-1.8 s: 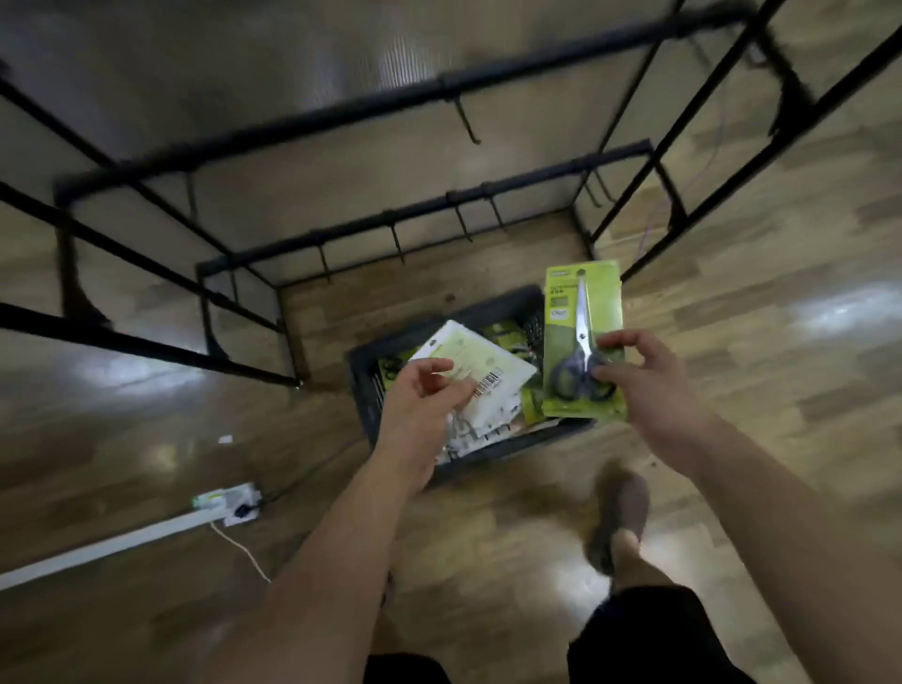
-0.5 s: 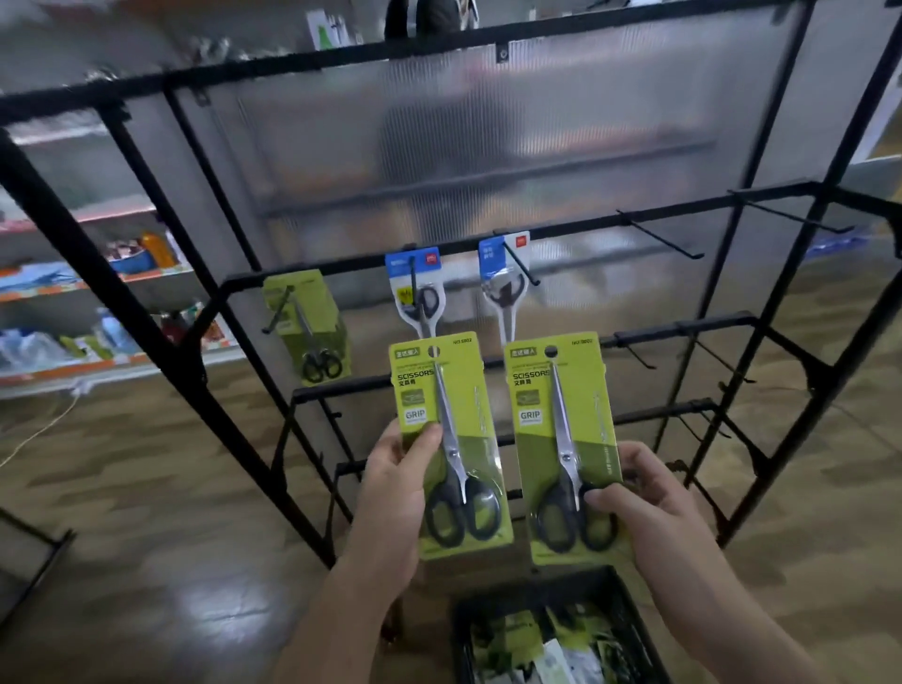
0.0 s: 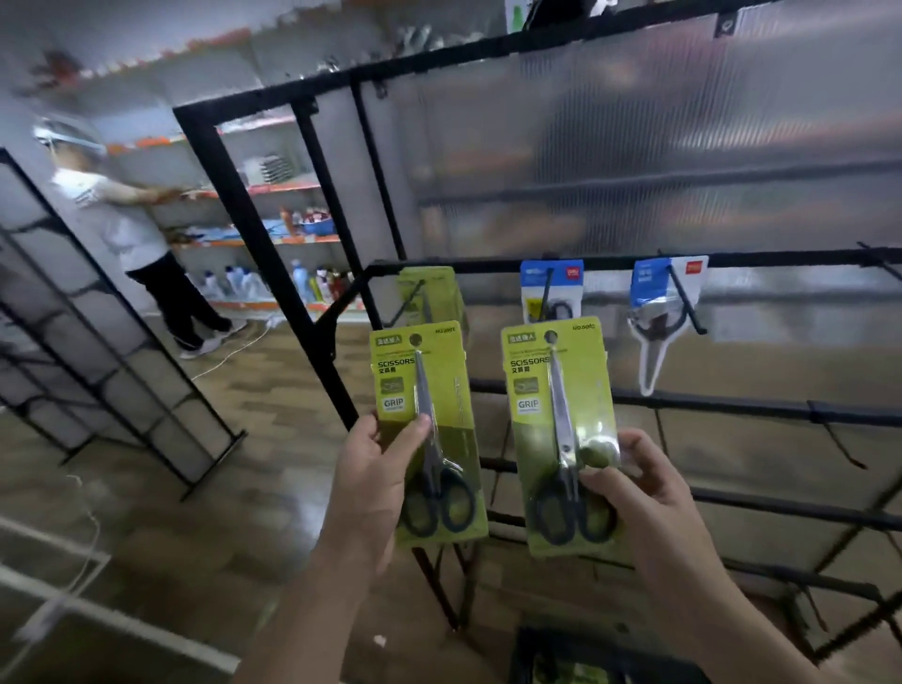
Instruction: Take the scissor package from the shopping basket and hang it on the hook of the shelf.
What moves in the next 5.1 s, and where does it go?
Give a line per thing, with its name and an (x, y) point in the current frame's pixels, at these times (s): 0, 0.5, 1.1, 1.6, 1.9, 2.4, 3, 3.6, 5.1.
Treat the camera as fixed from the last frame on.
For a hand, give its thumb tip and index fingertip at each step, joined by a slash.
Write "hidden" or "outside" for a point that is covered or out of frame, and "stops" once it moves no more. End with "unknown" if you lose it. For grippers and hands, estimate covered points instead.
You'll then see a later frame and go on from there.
green scissors package: (428, 432) (386, 391) (411, 341) (425, 309) (426, 309) hidden hidden hidden hidden
green scissors package: (562, 434) (450, 380) (417, 389) (388, 389) (391, 384) (419, 343) (424, 326) stops
left hand: (426, 418)/(426, 406) (375, 370)/(390, 371) (403, 335)/(408, 352) (418, 312)/(414, 334) (412, 328)/(407, 332) (372, 336)/(384, 333) (415, 360)/(414, 351) (641, 483)/(635, 424) (574, 598)/(583, 554)
right hand: (580, 473)/(584, 465) (468, 402)/(463, 399) (432, 407)/(434, 409) (405, 395)/(405, 403) (408, 388)/(403, 397) (427, 355)/(423, 362) (434, 350)/(469, 344) (739, 529)/(760, 491) (664, 677)/(707, 644)

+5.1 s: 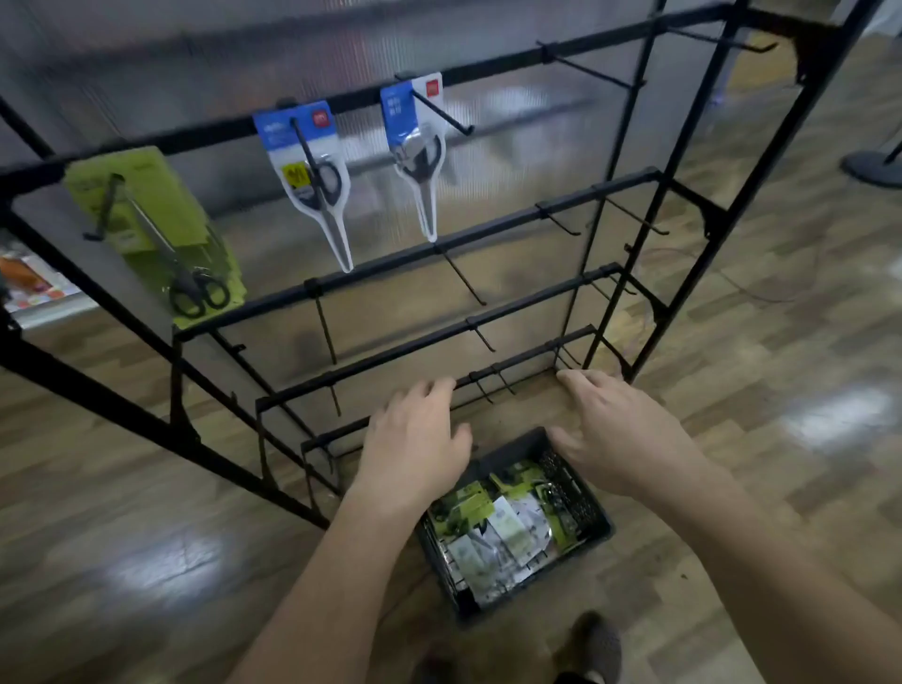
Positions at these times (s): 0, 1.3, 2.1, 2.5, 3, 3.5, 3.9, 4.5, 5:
green scissors package: hidden (471, 502) (488, 499) (485, 493) (482, 498) (480, 492) (478, 459) (212, 374) (141, 383)
green scissors package: hidden (483, 516) (502, 503) (513, 493) (516, 501) (516, 488) (524, 448) (311, 322) (282, 327)
left hand: (466, 415)/(456, 381) (464, 519)/(454, 498) (495, 497)/(473, 490) (476, 494)/(477, 492) (474, 501)/(479, 495) (472, 494)/(477, 487) (469, 465)/(479, 461) (211, 390)/(192, 361) (134, 394)/(108, 365)
right hand: (548, 419)/(560, 383) (486, 509)/(493, 511) (503, 492)/(500, 490) (514, 477)/(513, 473) (515, 481)/(510, 479) (518, 475)/(513, 474) (533, 440)/(528, 437) (383, 313)/(380, 304) (337, 299)/(340, 288)

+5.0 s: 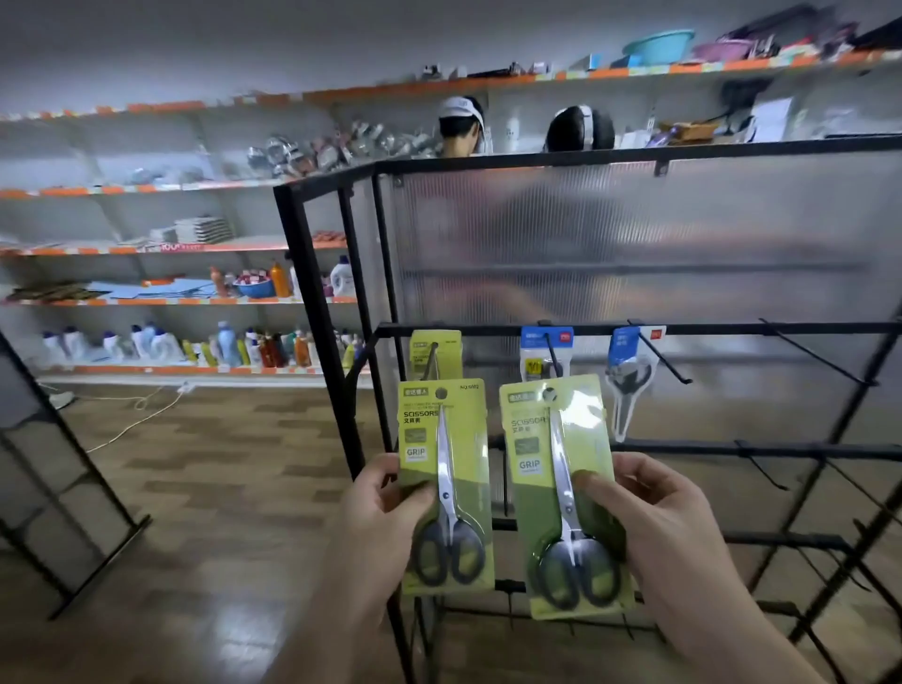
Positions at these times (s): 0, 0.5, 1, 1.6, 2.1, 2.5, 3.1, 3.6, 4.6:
green scissors package: (445, 484) (419, 470) (406, 436) (418, 409) (427, 371) (415, 354) hidden hidden hidden
green scissors package: (565, 495) (522, 477) (464, 453) (451, 447) (433, 451) (432, 434) (436, 388) (432, 380) (432, 380)
left hand: (432, 487)/(432, 466) (407, 468)/(407, 452) (401, 435)/(401, 429) (415, 418)/(411, 420) (419, 395)/(407, 400) (397, 401)/(402, 400) (399, 436)/(401, 428) (530, 461)/(535, 430) outside/(778, 681)
right hand: (575, 481)/(577, 474) (525, 458)/(537, 462) (468, 435)/(475, 439) (456, 430)/(461, 434) (437, 431)/(446, 441) (437, 418)/(441, 427) (441, 382)/(471, 387) (569, 466)/(597, 429) outside

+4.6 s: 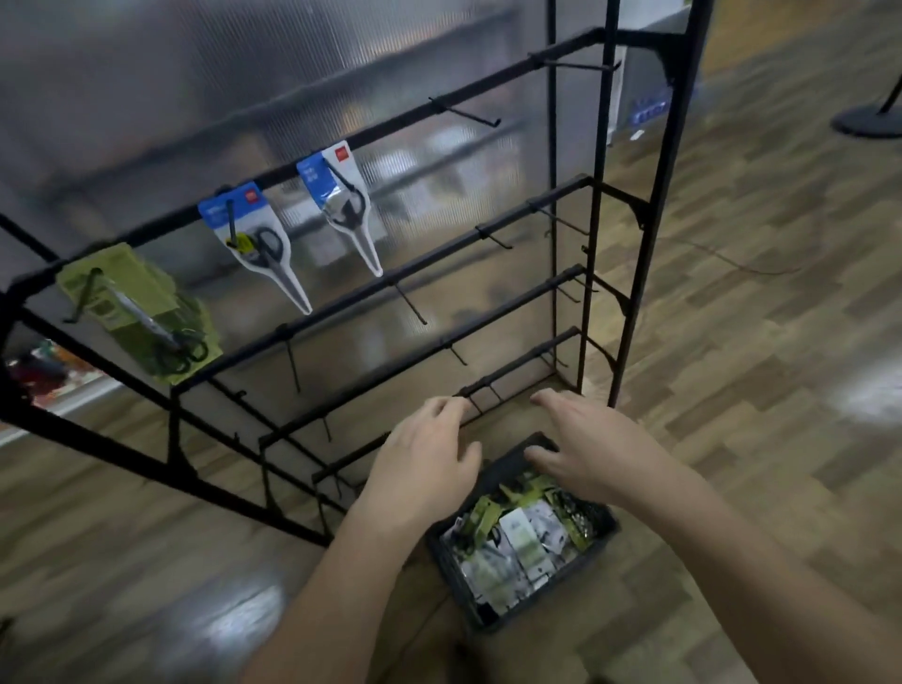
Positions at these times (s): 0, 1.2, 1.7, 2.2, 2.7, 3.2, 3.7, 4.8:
green scissors package: hidden (483, 515) (487, 523) (506, 473) (483, 437) (379, 350) (164, 346) (135, 354)
green scissors package: hidden (494, 515) (497, 518) (531, 467) (511, 422) (478, 318) (257, 306) (168, 358)
left hand: (480, 428)/(474, 393) (479, 530)/(473, 524) (492, 530)/(489, 537) (505, 480)/(500, 480) (484, 440)/(476, 441) (380, 357)/(374, 348) (155, 353)/(159, 343) (128, 360)/(145, 383)
right hand: (521, 443)/(532, 393) (508, 547)/(514, 550) (492, 524)/(495, 523) (532, 453)/(539, 452) (505, 420)/(497, 424) (485, 312)/(480, 303) (259, 293)/(259, 292) (160, 339)/(168, 338)

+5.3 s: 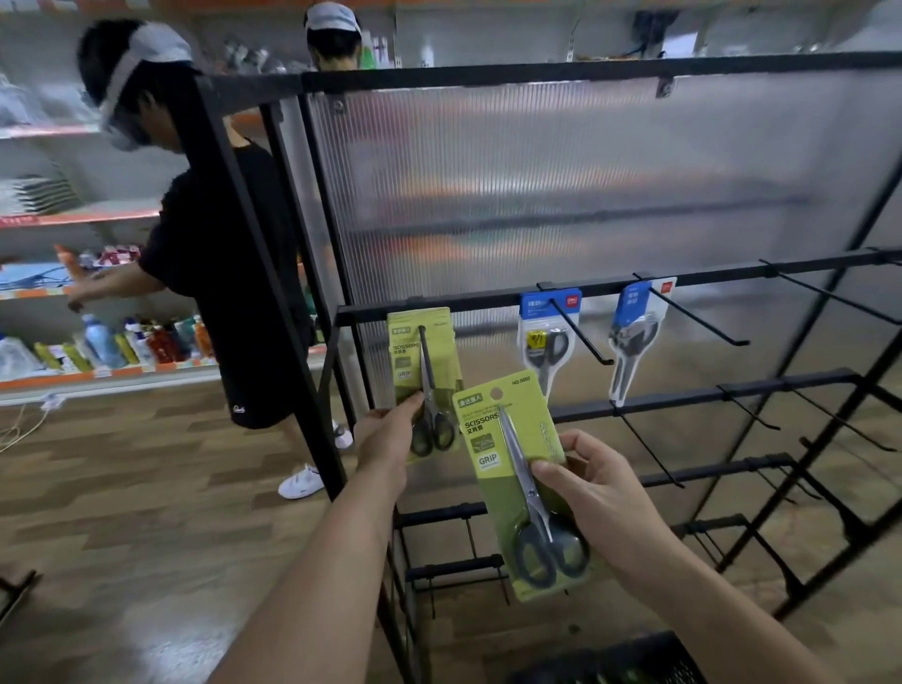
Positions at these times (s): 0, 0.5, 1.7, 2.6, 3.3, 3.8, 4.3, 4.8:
green scissors package: (523, 484) (498, 476) (442, 411) (420, 395) stops
left hand: (426, 389)/(410, 410) (424, 421)/(404, 414) (396, 459)/(390, 414) (623, 525)/(610, 480) (876, 681)/(829, 614) outside/(697, 664) outside outside
right hand: (534, 462)/(527, 456) (502, 455)/(498, 455) (442, 391)/(446, 402) (705, 539)/(714, 472) outside outside outside outside

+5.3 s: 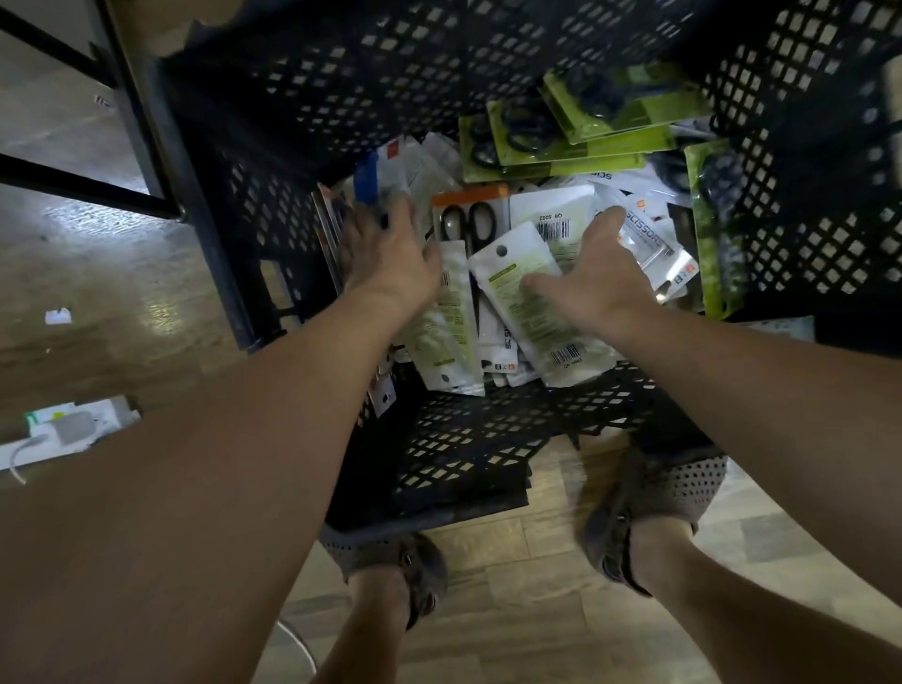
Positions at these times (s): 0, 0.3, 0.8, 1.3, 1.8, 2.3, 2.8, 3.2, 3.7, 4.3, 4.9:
blue and white scissors package: (383, 190) (440, 196) outside hidden (276, 277) (331, 239) hidden hidden hidden hidden hidden
left hand: (433, 246)/(406, 212) (436, 205)/(412, 162) (412, 46)/outside unknown
right hand: (531, 276)/(592, 228) (576, 238)/(628, 173) (652, 204)/(687, 154) outside (577, 294)/(587, 292) (574, 274)/(574, 294) unknown

